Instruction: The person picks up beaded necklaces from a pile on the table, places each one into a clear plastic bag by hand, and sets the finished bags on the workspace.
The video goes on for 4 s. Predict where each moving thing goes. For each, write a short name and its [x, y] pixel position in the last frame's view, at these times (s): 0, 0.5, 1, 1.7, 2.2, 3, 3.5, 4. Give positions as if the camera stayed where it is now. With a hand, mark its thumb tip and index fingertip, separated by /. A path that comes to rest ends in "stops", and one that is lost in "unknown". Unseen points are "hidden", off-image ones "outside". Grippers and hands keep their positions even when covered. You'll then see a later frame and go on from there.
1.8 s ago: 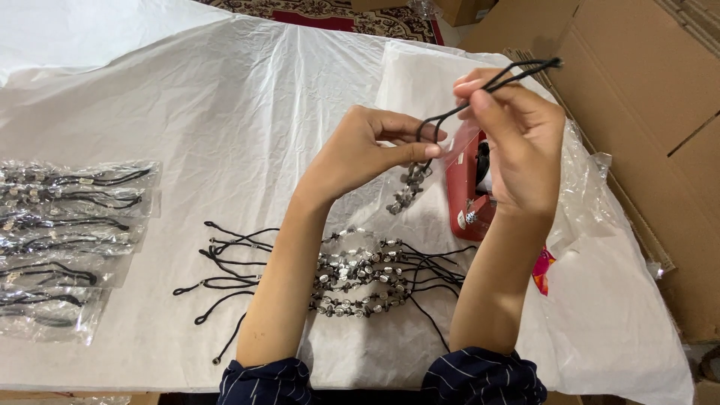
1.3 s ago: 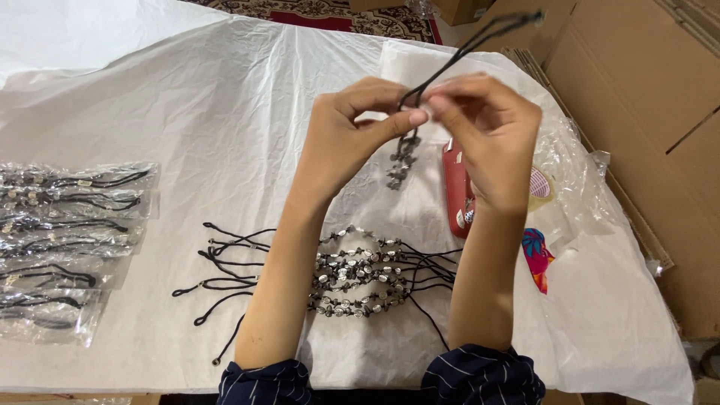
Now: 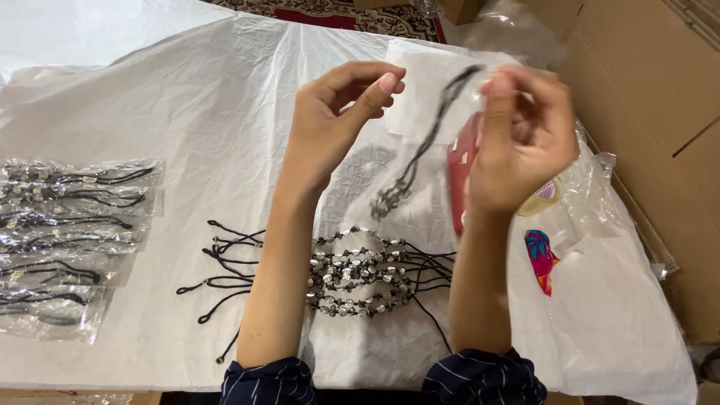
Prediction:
black cord necklace with silver beads: [419, 155] [405, 173] [442, 165] [361, 171] [341, 141] [340, 140] [345, 139] [350, 139]
clear plastic bag: [447, 124] [429, 131] [496, 116] [377, 171] [343, 153] [341, 147] [346, 146] [350, 145]
left hand: [394, 80]/[401, 75] [384, 79]/[392, 71] [395, 212]/[410, 194] [349, 174]/[352, 156] [350, 177]/[356, 157] [430, 225]/[432, 210] [470, 356]/[460, 338] [481, 281]/[484, 271]
right hand: [501, 79]/[507, 76] [475, 77]/[478, 79] [575, 62]/[573, 65] [424, 155]/[409, 136] [380, 203]/[358, 182] [404, 196]/[407, 185] [367, 190]/[352, 185] [367, 188]/[357, 186]

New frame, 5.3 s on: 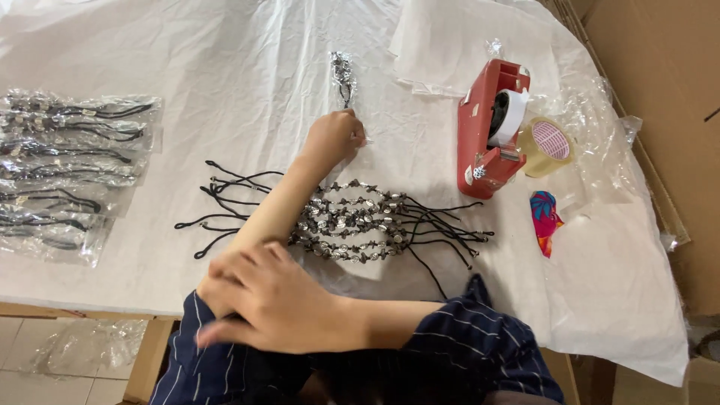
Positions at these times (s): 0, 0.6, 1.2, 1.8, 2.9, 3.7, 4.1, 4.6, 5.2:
black cord necklace with silver beads: [344, 88] [337, 88] [334, 93] [332, 84] [335, 152] [310, 132] [319, 153] [359, 173] [570, 62]
clear plastic bag: [345, 92] [340, 97] [338, 115] [334, 92] [334, 161] [313, 142] [311, 183] [355, 191] [558, 71]
left hand: [361, 140]/[362, 142] [359, 152]/[362, 143] [341, 142]/[345, 138] [340, 141]/[347, 133] [317, 129]/[314, 125] [289, 108]/[314, 113] [321, 120]/[333, 115] [364, 167]/[365, 144] [334, 126]/[345, 130]
right hand: [200, 348]/[209, 290] [236, 234]/[256, 225] [359, 156]/[363, 123] [368, 137]/[352, 129] [333, 186]/[322, 193] [314, 200]/[305, 217] [355, 128]/[352, 118] [364, 130]/[368, 121] [619, 25]/[636, 26]

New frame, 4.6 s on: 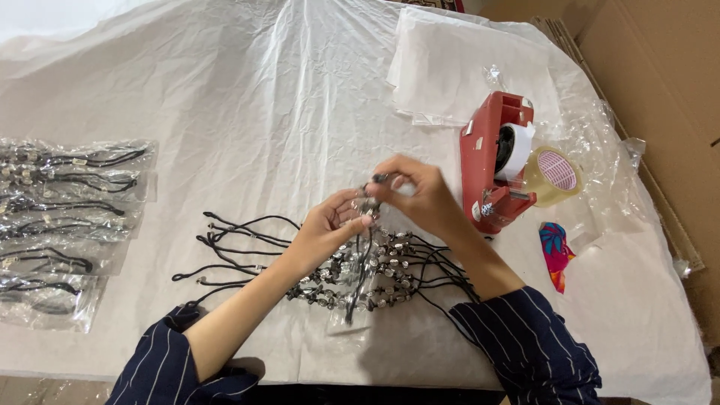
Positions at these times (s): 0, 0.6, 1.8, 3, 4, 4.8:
black cord necklace with silver beads: [366, 231] [584, 127] [365, 183] [342, 154] [341, 142] [341, 136]
clear plastic bag: [361, 250] [572, 135] [365, 194] [346, 166] [342, 154] [341, 144]
left hand: [370, 223]/[369, 196] [339, 185]/[349, 186] [347, 202]/[361, 199] [351, 227]/[349, 207] [344, 216]/[340, 181] [349, 219]/[350, 196]
right hand: [369, 188]/[373, 179] [635, 94]/[654, 96] [366, 188]/[357, 173] [389, 190]/[360, 199] [358, 193]/[361, 194] [361, 195]/[351, 194]

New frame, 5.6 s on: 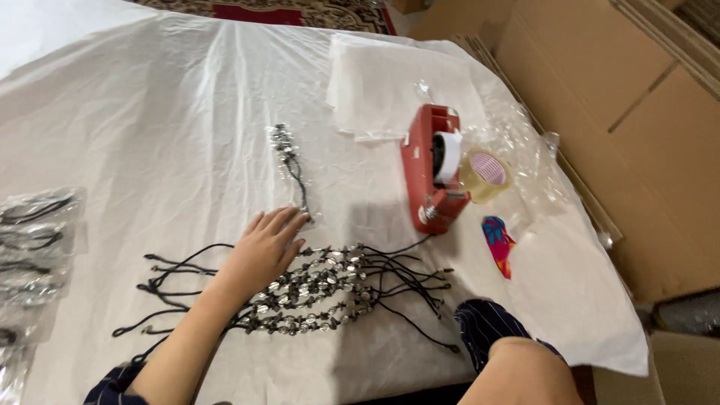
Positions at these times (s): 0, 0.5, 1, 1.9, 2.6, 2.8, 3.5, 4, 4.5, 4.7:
right hand: [500, 333]/[418, 327] [498, 167]/[484, 181] [459, 176]/[458, 182] [461, 193]/[457, 205] [465, 186]/[441, 202] [457, 189]/[443, 200] [461, 197]/[440, 207] stops

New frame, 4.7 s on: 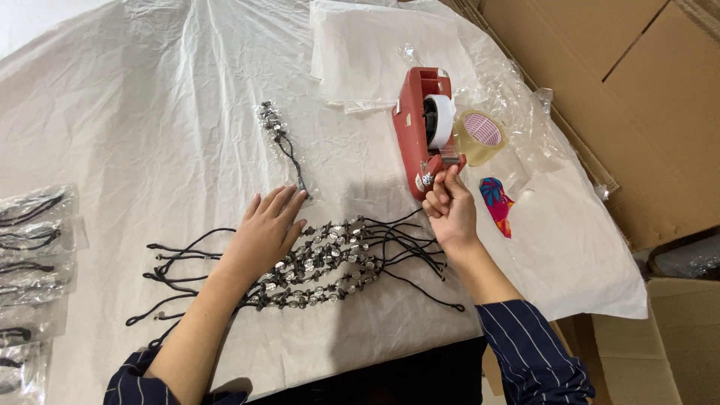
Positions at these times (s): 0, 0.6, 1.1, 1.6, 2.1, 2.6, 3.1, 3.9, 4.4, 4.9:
right hand: [458, 165]/[438, 179] [466, 161]/[437, 177] [459, 163]/[437, 179] [458, 163]/[440, 177] [458, 165]/[442, 177] [459, 164]/[441, 178] [471, 156]/[445, 173] [468, 159]/[443, 175] [471, 157]/[447, 173] [463, 168]/[439, 181]

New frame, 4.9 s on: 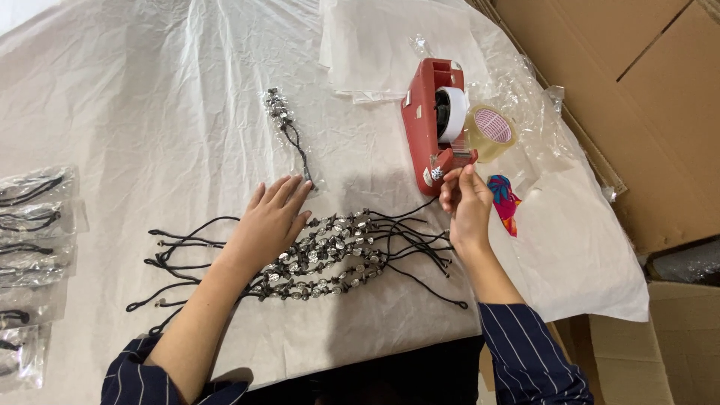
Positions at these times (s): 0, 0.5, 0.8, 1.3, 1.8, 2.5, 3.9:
clear plastic bag: [290, 136] [290, 136] [290, 136] [290, 136] [290, 136] [284, 136] [292, 153]
piece of clear tape: hidden hidden [462, 151] [446, 180] [369, 182] hidden hidden
left hand: [309, 215]/[311, 184] [309, 215]/[312, 184] [309, 216]/[311, 185] [309, 217]/[312, 186] [311, 215]/[307, 183] [300, 195]/[294, 192] [304, 209]/[301, 187]
right hand: [473, 164]/[447, 177] [494, 164]/[443, 172] [470, 153]/[447, 167] [449, 179]/[440, 190] [422, 147]/[367, 169] [302, 177]/[301, 185] [307, 176]/[298, 156]

